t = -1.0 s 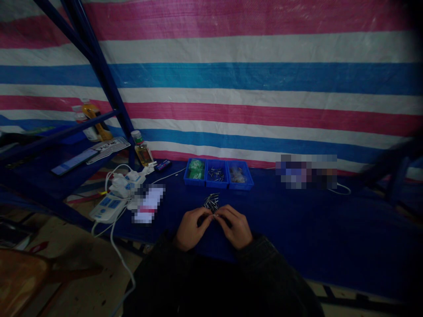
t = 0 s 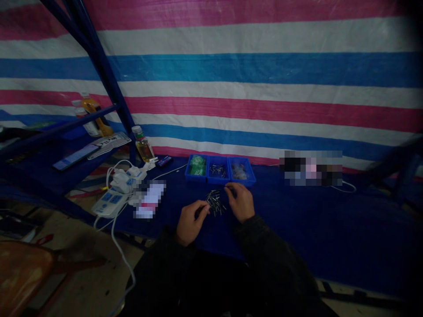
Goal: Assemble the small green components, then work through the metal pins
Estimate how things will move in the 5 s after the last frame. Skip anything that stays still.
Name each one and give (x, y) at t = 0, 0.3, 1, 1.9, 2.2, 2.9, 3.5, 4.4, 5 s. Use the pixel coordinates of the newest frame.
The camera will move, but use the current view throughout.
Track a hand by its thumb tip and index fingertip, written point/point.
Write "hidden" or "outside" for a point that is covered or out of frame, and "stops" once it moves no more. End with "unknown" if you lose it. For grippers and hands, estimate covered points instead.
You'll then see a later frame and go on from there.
small metal pin: hidden hidden (226, 201) (215, 213) stops
right hand: (227, 187)/(224, 186) (225, 207)/(227, 209) (232, 204)/(230, 206) (220, 213)/(217, 215) (220, 214)/(216, 214) (222, 211)/(219, 213) stops

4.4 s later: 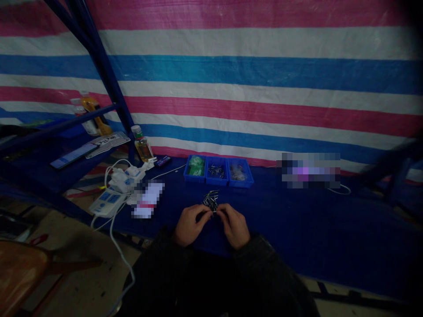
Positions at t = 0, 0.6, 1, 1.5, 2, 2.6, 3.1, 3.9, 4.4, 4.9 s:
small metal pin: (214, 212) (215, 211) (221, 168) hidden hidden hidden hidden hidden hidden hidden
right hand: (220, 211)/(217, 213) (221, 210)/(218, 213) (226, 172)/(225, 171) (230, 208)/(226, 204) (226, 205)/(223, 207) (222, 209)/(217, 211) (217, 213)/(213, 204) (216, 213)/(211, 211) (217, 214)/(213, 214) (218, 212)/(215, 215)

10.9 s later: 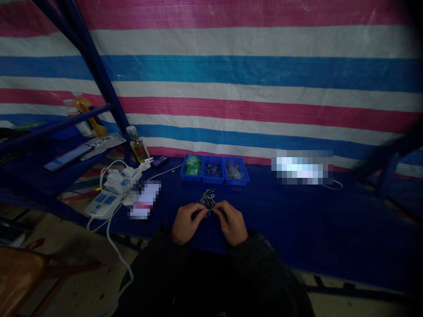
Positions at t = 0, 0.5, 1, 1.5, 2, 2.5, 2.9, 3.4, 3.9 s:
small metal pin: hidden hidden hidden hidden (213, 203) (210, 209) stops
right hand: (217, 210)/(214, 212) (219, 207)/(216, 211) (224, 180)/(222, 176) (221, 201)/(219, 204) (219, 206)/(213, 205) (213, 214)/(210, 212) stops

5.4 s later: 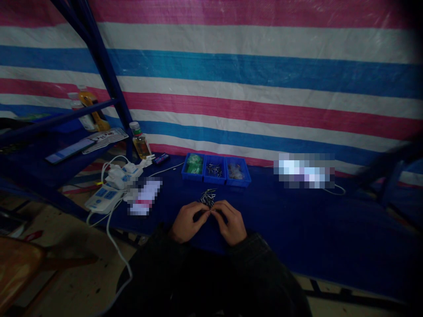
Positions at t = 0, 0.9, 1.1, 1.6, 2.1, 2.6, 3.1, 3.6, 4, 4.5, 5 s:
small metal pin: (210, 210) (211, 210) (211, 210) (210, 210) (210, 210) (211, 209) (211, 209) (211, 209) (215, 209) (219, 166) hidden
right hand: (215, 211)/(211, 213) (215, 211)/(211, 213) (216, 211)/(211, 213) (214, 211)/(211, 211) (214, 210)/(212, 213) (215, 211)/(213, 211) (217, 208)/(214, 211) (217, 209)/(214, 210) (219, 206)/(217, 212) (224, 170)/(223, 166) (217, 205)/(217, 205)

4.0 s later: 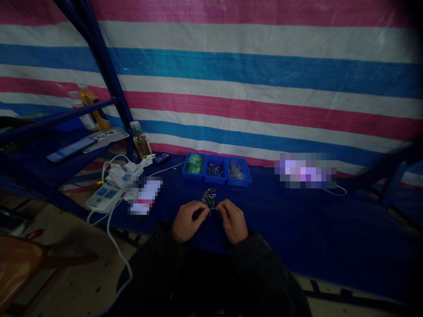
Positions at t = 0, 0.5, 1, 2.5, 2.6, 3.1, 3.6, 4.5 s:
small metal pin: (215, 209) (220, 166) hidden hidden hidden hidden hidden hidden
right hand: (219, 206)/(217, 212) (225, 170)/(224, 166) (217, 205)/(218, 205) (216, 209)/(212, 212) (216, 210)/(212, 212) (214, 211)/(209, 213) (215, 210)/(210, 210) (215, 210)/(212, 210)

